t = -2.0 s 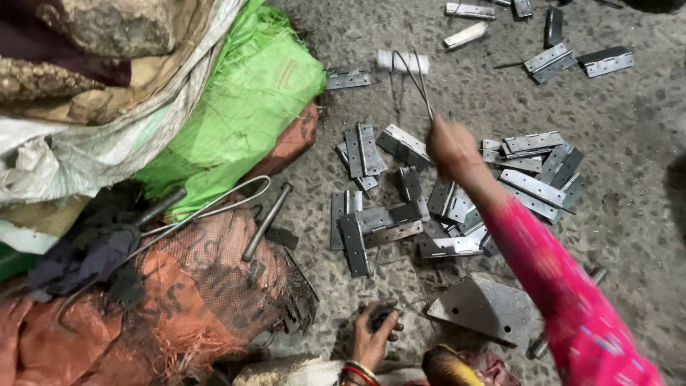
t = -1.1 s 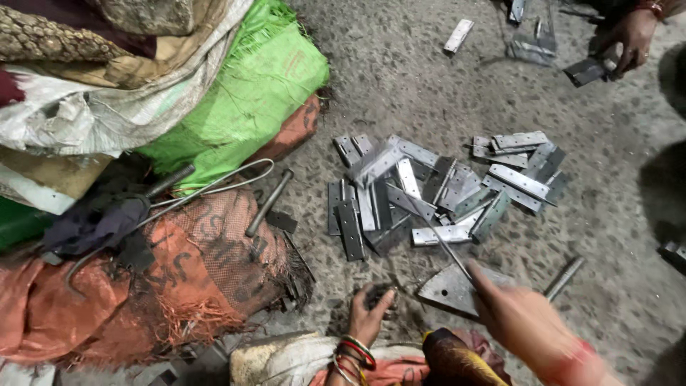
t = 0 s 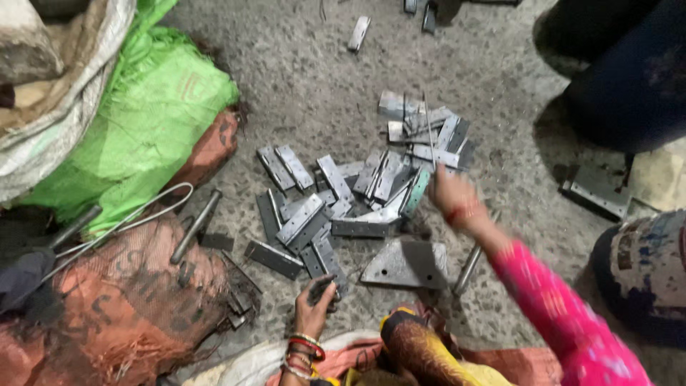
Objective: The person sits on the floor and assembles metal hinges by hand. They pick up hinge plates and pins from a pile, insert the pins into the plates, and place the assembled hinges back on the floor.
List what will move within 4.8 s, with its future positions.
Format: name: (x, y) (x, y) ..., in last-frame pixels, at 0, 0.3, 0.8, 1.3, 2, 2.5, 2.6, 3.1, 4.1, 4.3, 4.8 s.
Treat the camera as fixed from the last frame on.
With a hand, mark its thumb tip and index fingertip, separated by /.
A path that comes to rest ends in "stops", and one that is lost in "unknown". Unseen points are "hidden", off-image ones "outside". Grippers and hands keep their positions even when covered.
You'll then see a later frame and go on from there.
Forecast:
bent wire hook tool: (429, 134) (454, 237) (450, 211) (507, 178) (434, 189) (510, 210) (522, 218) (506, 200) (309, 204) (368, 246) (519, 190)
steel hinge: (285, 167) (285, 167) (285, 167) (285, 167) (285, 167) (285, 167) (285, 167) (285, 167) (287, 169) (310, 154) (310, 154)
right hand: (433, 182)/(441, 171) (463, 272)/(462, 245) (460, 275)/(464, 242) (493, 239)/(500, 218) (451, 255)/(455, 220) (514, 270)/(521, 243) (526, 279)/(531, 252) (501, 256)/(512, 234) (355, 237)/(338, 210) (406, 283)/(395, 254) (524, 246)/(533, 231)

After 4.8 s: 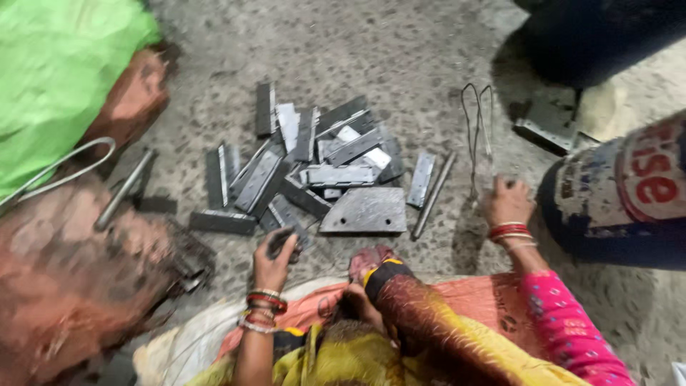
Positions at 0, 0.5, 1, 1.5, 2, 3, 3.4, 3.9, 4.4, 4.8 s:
steel hinge: (421, 179) (424, 164) (353, 185) (260, 253) (272, 253) (271, 257) (275, 255) (281, 259) stops
steel hinge: (339, 176) (339, 176) (339, 176) (339, 176) (339, 176) (324, 174) hidden hidden hidden hidden
left hand: (292, 236)/(292, 228) (301, 238)/(300, 229) (284, 232)/(295, 222) (262, 235)/(269, 228) (268, 239)/(271, 231) (266, 240)/(272, 232) (272, 239)/(277, 231) (282, 239)/(283, 232) (279, 240)/(282, 233) (279, 238)/(289, 231)
right hand: (486, 191)/(494, 175) (417, 178)/(437, 174) (378, 185)/(374, 183) (359, 146)/(355, 141) (323, 185)/(320, 166) (333, 166)/(340, 148) (349, 146)/(359, 136) (332, 164)/(343, 153) (368, 151)/(386, 145) (365, 180)/(364, 173)

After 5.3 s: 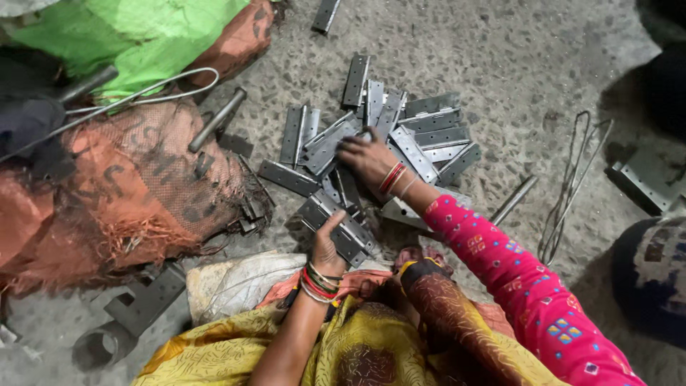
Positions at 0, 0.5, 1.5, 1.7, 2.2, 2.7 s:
steel hinge: (337, 228) (326, 221) (308, 211) (317, 215) stops
steel hinge: hidden hidden (358, 165) (324, 208) stops
left hand: (342, 212)/(345, 207) (314, 202)/(329, 196) (293, 197)/(301, 188) (309, 201)/(316, 195) stops
right hand: (351, 159)/(339, 145) (354, 177)/(365, 180) (365, 177)/(366, 169) (353, 169)/(360, 160) (367, 181)/(378, 173) (364, 179)/(366, 168)

